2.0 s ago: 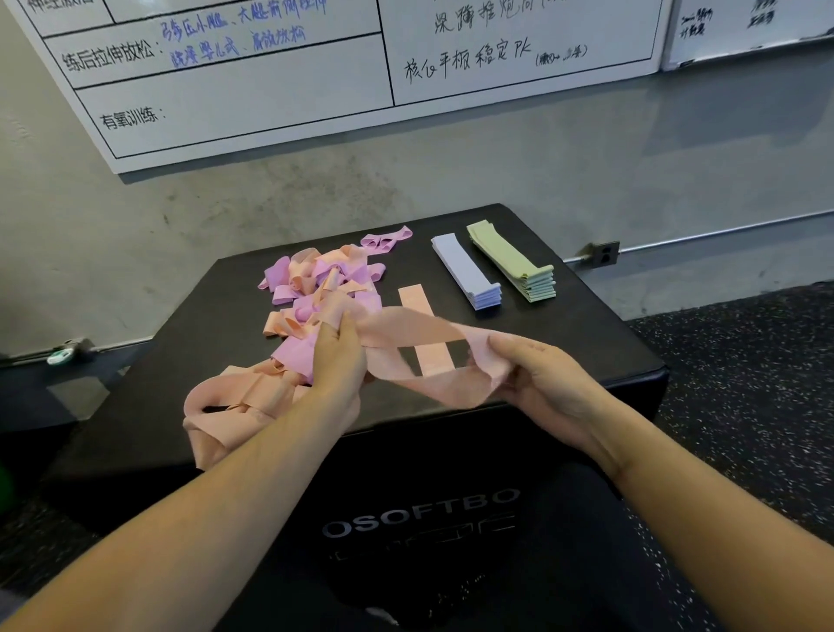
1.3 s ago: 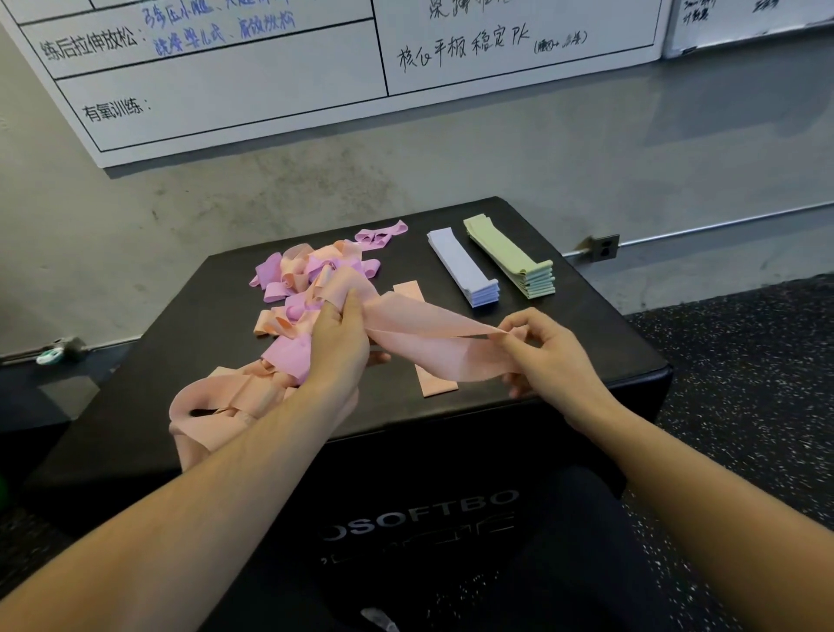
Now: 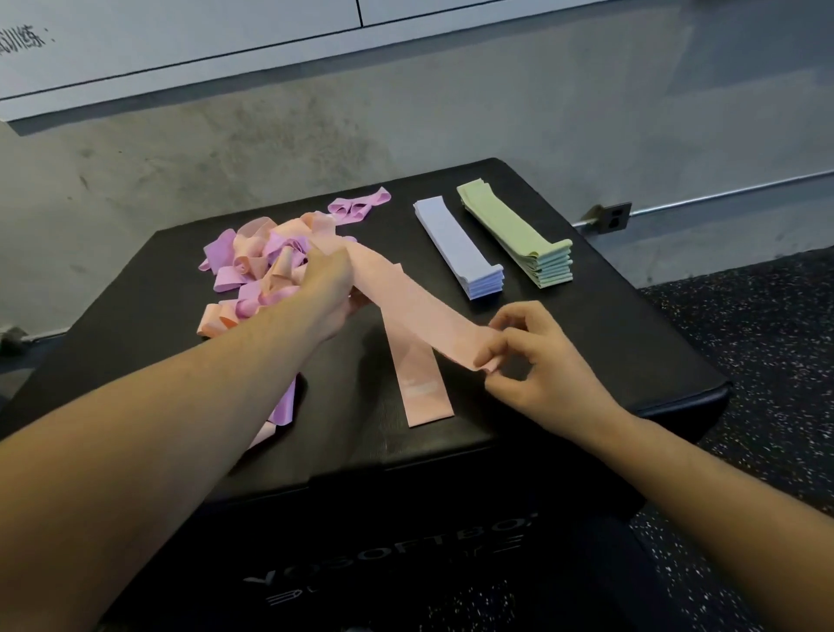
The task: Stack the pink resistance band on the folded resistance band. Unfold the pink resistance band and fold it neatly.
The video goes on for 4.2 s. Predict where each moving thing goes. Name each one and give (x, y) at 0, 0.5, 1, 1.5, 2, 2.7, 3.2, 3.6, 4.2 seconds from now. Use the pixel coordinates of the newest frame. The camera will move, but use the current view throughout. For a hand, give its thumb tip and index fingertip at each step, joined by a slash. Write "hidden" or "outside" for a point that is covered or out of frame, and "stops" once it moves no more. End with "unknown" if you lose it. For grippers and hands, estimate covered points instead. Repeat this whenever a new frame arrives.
pink resistance band: (407, 302) (397, 319) (406, 332) (405, 387) stops
pink resistance band: hidden hidden hidden hidden hidden (202, 402) (258, 355) (309, 374) (316, 395)
left hand: (344, 250)/(351, 240) (376, 260)/(375, 251) (383, 263)/(378, 253) (338, 252)/(347, 248) (187, 395)/(206, 390) (192, 470)/(174, 408) (235, 417)/(204, 352) (245, 439)/(251, 379) (260, 346)/(275, 341)
right hand: (485, 378)/(478, 370) (426, 406)/(417, 397) (421, 418)/(413, 413) (427, 384)/(418, 383) (316, 415)/(287, 404) (244, 382)/(259, 393) (315, 299)/(290, 303) (359, 291)/(368, 291) (321, 314)/(314, 276)

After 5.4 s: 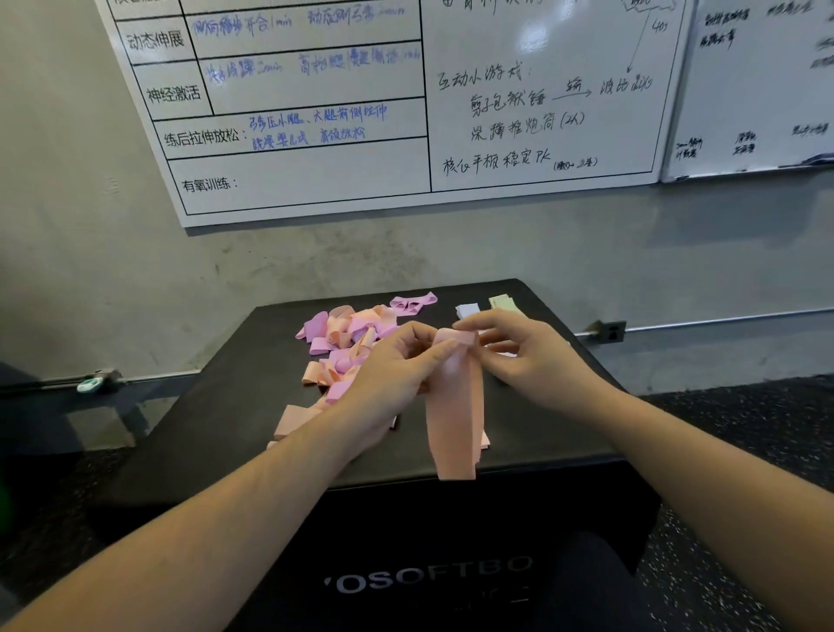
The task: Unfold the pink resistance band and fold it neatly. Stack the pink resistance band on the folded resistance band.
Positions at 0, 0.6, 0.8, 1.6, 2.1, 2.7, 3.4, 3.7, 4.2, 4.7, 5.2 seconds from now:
pink resistance band: (455, 404) (461, 437) (459, 428) (466, 379) (464, 392) (460, 384) (452, 390) stops
left hand: (464, 338)/(458, 344) (449, 346)/(456, 348) (452, 337)/(450, 349) (422, 290)/(416, 303) (413, 312)/(414, 315) (416, 321)/(420, 322) (429, 333)/(431, 330) (435, 334)/(437, 331) (429, 343)/(429, 336) (433, 349)/(431, 343) (352, 413)/(359, 408)
right hand: (473, 348)/(454, 329) (467, 342)/(455, 345) (480, 360)/(450, 343) (489, 435)/(481, 423) (510, 444)/(506, 442) (507, 451)/(501, 443) (473, 441)/(467, 436) (471, 448)/(466, 441) (469, 447)/(469, 442) (470, 431)/(467, 429) (459, 416)/(448, 406)

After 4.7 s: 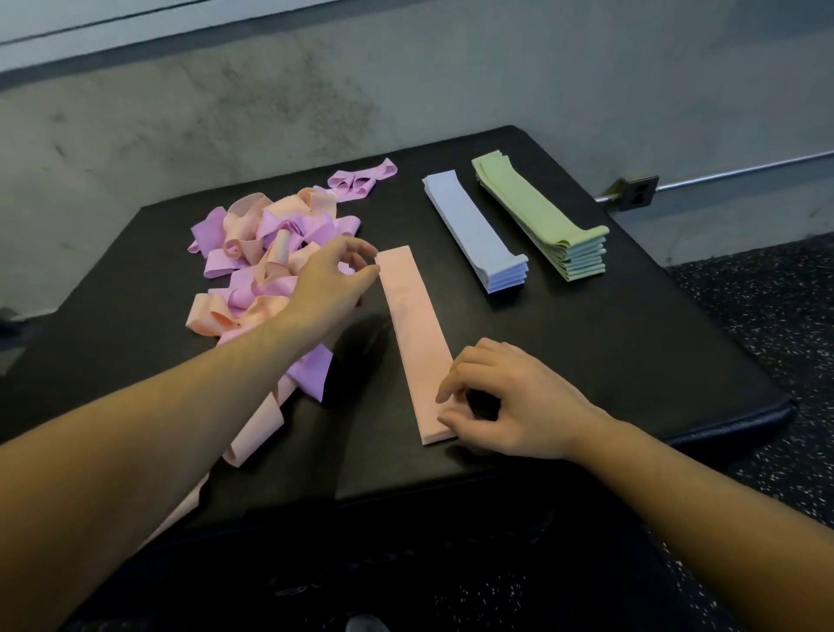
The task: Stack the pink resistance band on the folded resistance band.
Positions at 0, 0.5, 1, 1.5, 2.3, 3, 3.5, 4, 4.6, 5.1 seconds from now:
pink resistance band: hidden hidden (177, 431) (195, 417) (272, 366) (298, 402) (297, 467) (288, 521) outside outside
pink resistance band: hidden hidden hidden hidden (193, 469) (190, 412) (138, 485) stops
left hand: (377, 260)/(374, 249) (230, 402)/(240, 393) (161, 460)/(166, 413) (192, 473)/(156, 407) (176, 450)/(162, 450) (209, 352)/(197, 355) (294, 456)/(246, 346) (296, 480)/(319, 446) (185, 586)/(302, 527) outside
right hand: (440, 416)/(436, 404) (420, 390)/(396, 381) (196, 485)/(150, 399) (225, 426)/(225, 422) (323, 355)/(300, 306) (315, 360)/(312, 328) (262, 392)/(283, 340) (329, 474)/(341, 285) (498, 574)/(435, 590) outside

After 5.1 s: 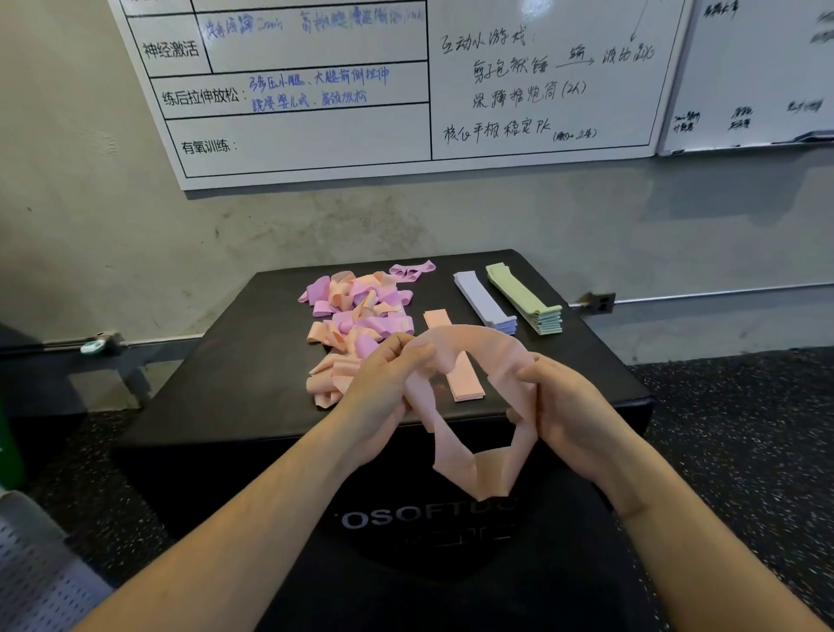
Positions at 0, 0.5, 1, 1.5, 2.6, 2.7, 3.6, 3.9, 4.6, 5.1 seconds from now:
pink resistance band: (474, 404) (471, 404) (496, 408) (508, 421) (490, 379) (489, 379) (487, 384) (492, 390) (488, 406) (464, 392)
left hand: (436, 343)/(431, 350) (440, 338)/(435, 334) (467, 372)/(465, 352) (514, 368)/(527, 361) (439, 312)/(446, 319) (440, 314)/(448, 319) (427, 320)/(427, 330) (415, 314)/(414, 331) (377, 300)/(393, 330) (386, 300)/(402, 321)
right hand: (511, 375)/(493, 369) (510, 372)/(504, 360) (530, 361)/(532, 359) (527, 365)/(517, 360) (533, 398)/(537, 407) (527, 399)/(527, 426) (538, 417)/(534, 421) (556, 390)/(533, 397) (552, 416)/(525, 404) (541, 428)/(555, 429)

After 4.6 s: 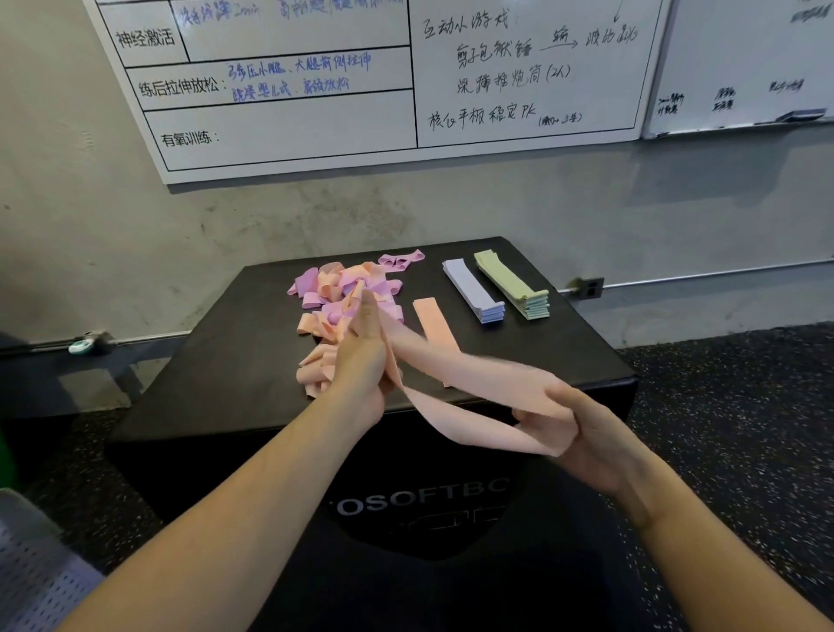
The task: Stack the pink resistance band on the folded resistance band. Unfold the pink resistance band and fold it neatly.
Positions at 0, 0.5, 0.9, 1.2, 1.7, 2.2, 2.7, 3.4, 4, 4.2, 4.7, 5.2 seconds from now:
pink resistance band: (472, 387) (450, 375) (446, 389) (449, 368) (444, 352) (441, 330) (445, 312) (440, 336) (441, 344) stops
pink resistance band: (318, 369) (318, 369) (318, 369) (318, 369) (318, 369) (318, 369) (318, 369) (318, 369) (318, 369) (318, 369) (318, 369) (287, 301)
left hand: (361, 287)/(379, 317) (369, 287)/(387, 308) (355, 270)/(376, 306) (358, 268)/(375, 306) (354, 279)/(382, 291) (407, 288)/(401, 283) (415, 274)/(408, 274) (425, 288)/(419, 289) (410, 285)/(408, 284) (381, 299)/(382, 299) (332, 366)/(333, 349) (329, 371)/(326, 352)
right hand: (533, 394)/(509, 384) (527, 408)/(540, 409) (495, 399)/(491, 406) (498, 362)/(470, 388) (484, 367)/(481, 381) (498, 364)/(481, 349) (480, 355)/(472, 350) (458, 379)/(452, 376) (460, 362)/(453, 362) (457, 354)/(448, 349) (377, 366)/(365, 344) (351, 360)/(345, 359)

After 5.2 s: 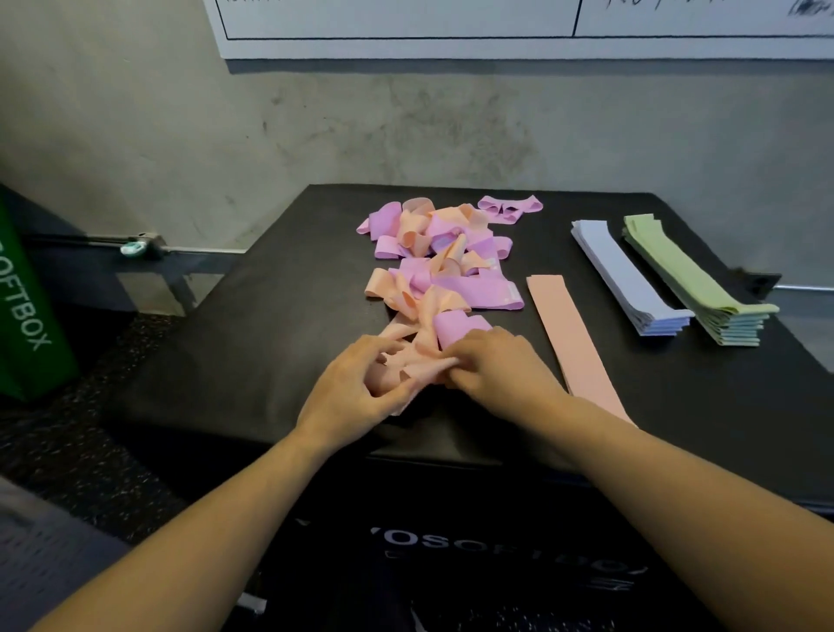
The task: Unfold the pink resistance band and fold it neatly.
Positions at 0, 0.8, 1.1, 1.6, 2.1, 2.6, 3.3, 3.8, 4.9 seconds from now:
pink resistance band: (409, 370) (522, 356) (576, 453) (641, 489) (729, 491) (798, 580) (741, 563) (692, 467) (651, 480)
left hand: (413, 384)/(412, 353) (556, 365)/(551, 337) (605, 370)/(617, 380) (709, 314)/(698, 351) (705, 353)/(765, 413) (761, 475)/(818, 446) (732, 406)/outside (715, 286)/(780, 281) (529, 324)/(531, 262)
right hand: (446, 367)/(434, 360) (541, 337)/(526, 336) (630, 382)/(626, 390) (745, 422)/(742, 437) outside outside outside (737, 555)/(770, 470) outside

